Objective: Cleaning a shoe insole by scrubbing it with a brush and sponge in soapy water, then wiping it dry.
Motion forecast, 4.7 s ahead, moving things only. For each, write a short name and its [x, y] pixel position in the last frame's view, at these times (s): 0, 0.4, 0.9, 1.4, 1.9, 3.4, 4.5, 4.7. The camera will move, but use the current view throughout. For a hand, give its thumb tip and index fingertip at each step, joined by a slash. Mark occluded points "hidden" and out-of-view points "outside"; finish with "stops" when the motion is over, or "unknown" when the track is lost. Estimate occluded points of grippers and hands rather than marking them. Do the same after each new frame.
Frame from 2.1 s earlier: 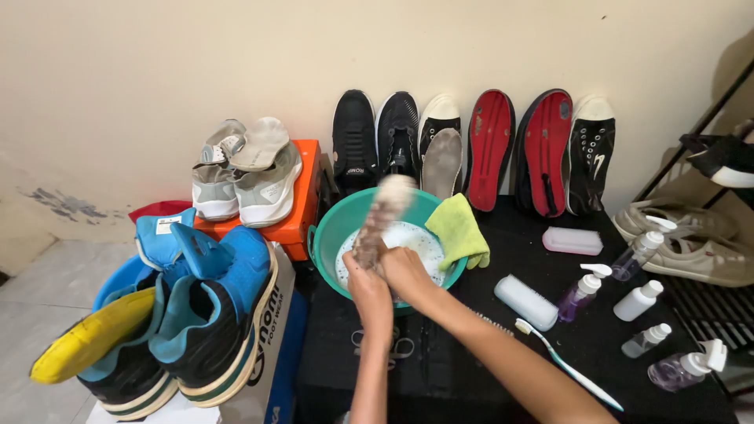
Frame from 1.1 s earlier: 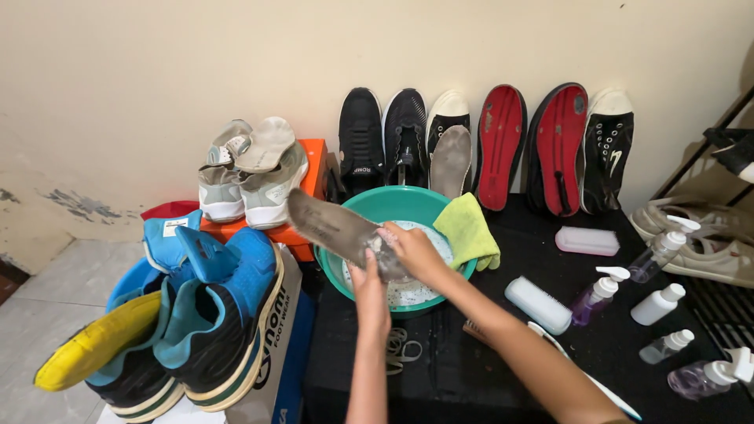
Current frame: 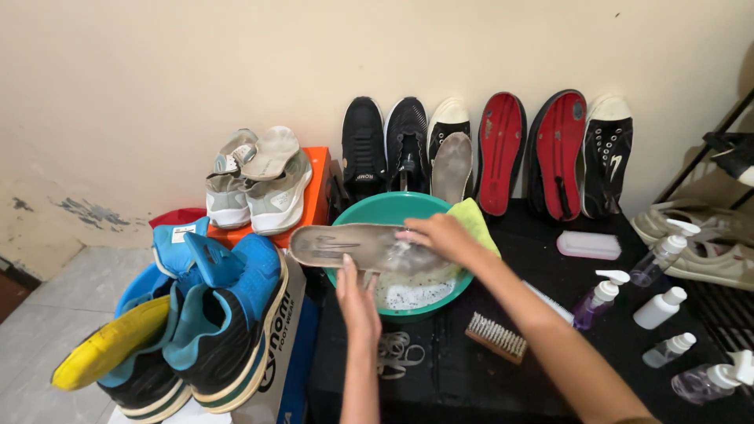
worn gray insole: [365, 247] [376, 235] [393, 236] [392, 240] [394, 235] [388, 252] [411, 235] [407, 244]
left hand: [348, 248]/[345, 248] [357, 262]/[340, 258] [372, 271]/[369, 257] [368, 273]/[369, 262] [356, 271]/[354, 266] [382, 282]/[393, 270] [397, 299]/[407, 304] [399, 305]/[409, 309]
right hand: [402, 237]/[407, 230] [416, 201]/[446, 171] [397, 226]/[396, 222] [426, 200]/[419, 200] [427, 201]/[432, 202] [373, 280]/[366, 269] [410, 209]/[407, 208] [402, 219]/[402, 215]

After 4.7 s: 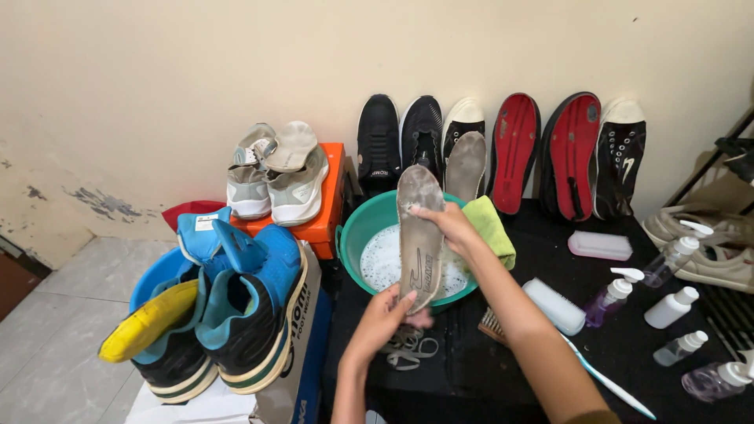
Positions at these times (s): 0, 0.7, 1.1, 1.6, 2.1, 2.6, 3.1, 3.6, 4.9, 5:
worn gray insole: [421, 237] [400, 265] [410, 268] [408, 270] [413, 279] [418, 288] [415, 282] [370, 266] stops
left hand: [413, 295]/[423, 299] [410, 282]/[413, 274] [419, 286]/[426, 273] [420, 285]/[423, 270] [405, 267]/[434, 281] [422, 271]/[432, 288] [405, 270]/[420, 260] [360, 265]/[354, 244] [352, 264]/[375, 250] [353, 266]/[379, 252]
right hand: [416, 212]/[415, 209] [397, 233]/[389, 230] [410, 240]/[395, 232] [407, 216]/[393, 221] [399, 208]/[388, 209] [404, 202]/[410, 225] [419, 192]/[431, 198] [406, 221]/[420, 235] [427, 286]/[421, 259] [433, 250]/[431, 252]

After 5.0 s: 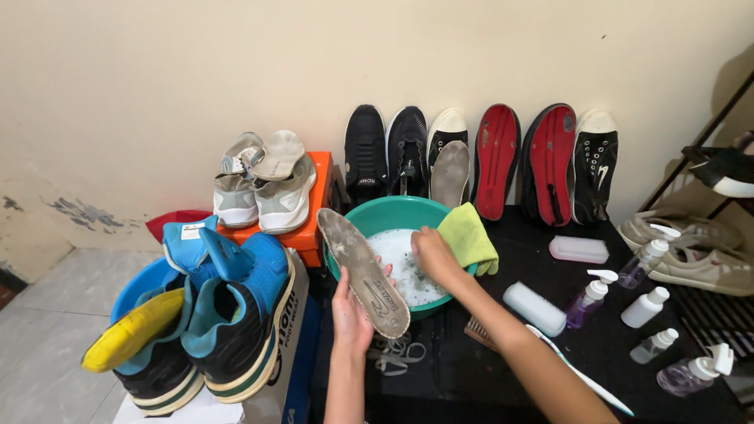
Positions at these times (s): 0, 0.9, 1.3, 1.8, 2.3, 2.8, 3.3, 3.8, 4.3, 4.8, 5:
worn gray insole: [364, 272] [424, 303] [462, 316] [522, 398] outside [525, 419] outside outside [520, 401] [506, 383] [506, 382]
lime green cloth: [469, 237] [535, 244] [502, 382] [567, 352] [536, 365] [607, 360] [556, 373] [636, 352] [625, 342] [587, 375] [595, 376]
left hand: [343, 269]/[368, 256] [404, 299]/[434, 281] [451, 359]/[488, 346] [494, 394]/[526, 376] outside/[529, 388] outside/[514, 381] outside/[514, 395] outside/[513, 386] outside/[513, 382] outside/[475, 362] [509, 423]/[462, 364]
right hand: [422, 253]/[419, 255] [562, 257]/[553, 252] outside/[475, 385] [571, 352]/[582, 322] [545, 385]/[542, 334] [606, 354]/[630, 326] [540, 381]/[554, 343] [613, 343]/[657, 329] [607, 334]/[650, 320] [573, 354]/[557, 336] [579, 353]/[564, 339]

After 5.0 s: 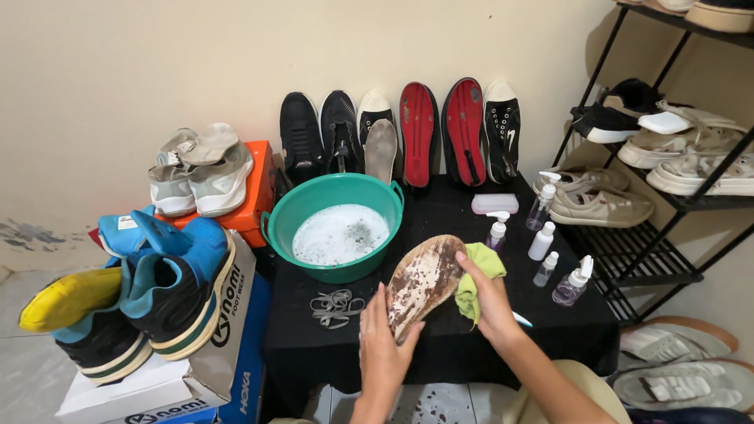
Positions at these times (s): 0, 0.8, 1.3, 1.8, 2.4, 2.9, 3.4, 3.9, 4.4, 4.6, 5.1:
worn gray insole: [415, 294] [428, 307] [428, 307] [428, 306] [424, 296] [415, 307] [399, 304] [394, 324] [403, 326] [400, 327] [402, 333]
lime green cloth: [478, 277] [493, 272] [494, 271] [495, 271] [479, 270] [435, 277] [439, 304] [447, 377] [459, 277] [439, 283] [432, 281]
left hand: [420, 326]/[380, 287] [405, 316]/[403, 301] [391, 312]/[402, 300] [376, 305]/[404, 298] [419, 336]/[407, 281] [393, 311]/[420, 306] [379, 312]/[403, 306] [378, 305]/[373, 276] [387, 305]/[391, 278] [383, 307]/[398, 290] [388, 307]/[403, 284]
right hand: [463, 260]/[457, 255] [478, 253]/[474, 248] [479, 251]/[474, 248] [481, 250]/[476, 247] [490, 247]/[468, 248] [435, 303]/[423, 273] [447, 315]/[435, 288] [442, 365]/[423, 360] [470, 289]/[458, 265] [447, 305]/[431, 283] [451, 302]/[434, 281]

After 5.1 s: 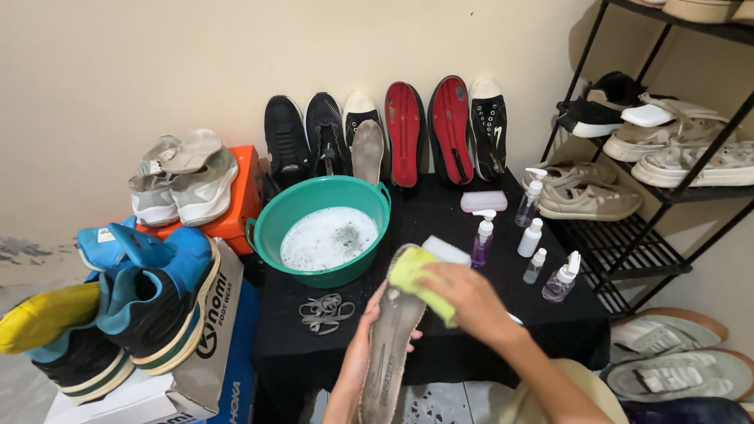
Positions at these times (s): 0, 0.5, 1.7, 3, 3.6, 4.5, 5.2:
worn gray insole: [391, 334] [388, 332] [385, 326] [375, 308] [375, 313] [370, 305] [373, 305]
lime green cloth: [419, 280] [435, 266] [425, 237] [355, 263] [380, 226] [377, 194] [383, 209]
left hand: [375, 308]/[392, 284] [370, 308]/[384, 283] [368, 305]/[385, 287] [351, 297]/[356, 275] [349, 298]/[364, 278] [341, 294]/[356, 282] [348, 295]/[352, 277]
right hand: [439, 301]/[422, 280] [471, 286]/[442, 252] [463, 268]/[456, 237] [403, 291]/[389, 283] [438, 260]/[421, 237] [411, 197]/[422, 190] [412, 212]/[419, 205]

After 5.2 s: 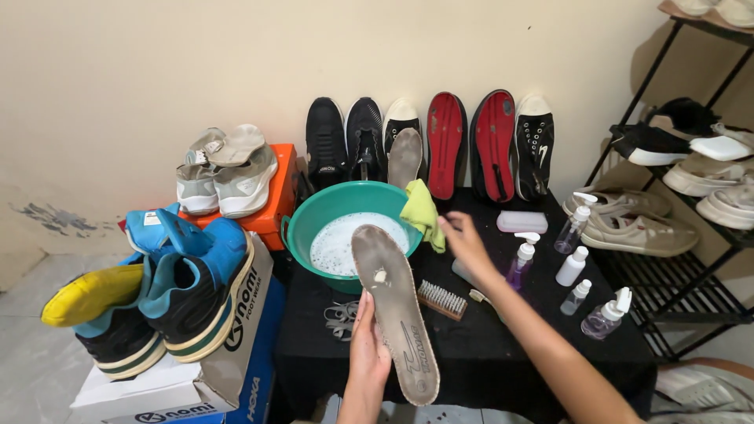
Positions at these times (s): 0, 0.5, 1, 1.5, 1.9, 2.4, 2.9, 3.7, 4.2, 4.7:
worn gray insole: [396, 313] [397, 313] [391, 303] [396, 305] [406, 305] [461, 283] [453, 286] [424, 323] [410, 318] [415, 323]
lime green cloth: [423, 213] [423, 213] [443, 228] [407, 197] [416, 200] stops
small clear spray bottle: [575, 298] [575, 298] [575, 298] [575, 298] [575, 298] [575, 298] [575, 298] [575, 298] [575, 298] [533, 282]
left hand: [372, 300]/[376, 282] [372, 300]/[378, 289] [364, 293]/[376, 284] [370, 293]/[384, 285] [378, 292]/[386, 279] [340, 244]/[345, 254] [334, 238]/[341, 227] [400, 308]/[437, 312] [382, 303]/[422, 293] [389, 306]/[428, 299]
right hand: [443, 223]/[450, 216] [445, 249]/[447, 247] [431, 243]/[431, 239] [396, 222]/[403, 216] [415, 285]/[413, 281] [476, 273]/[470, 271] [467, 276]/[462, 276] [473, 287]/[490, 268] [570, 290]/[578, 281] [557, 271]/[542, 258]

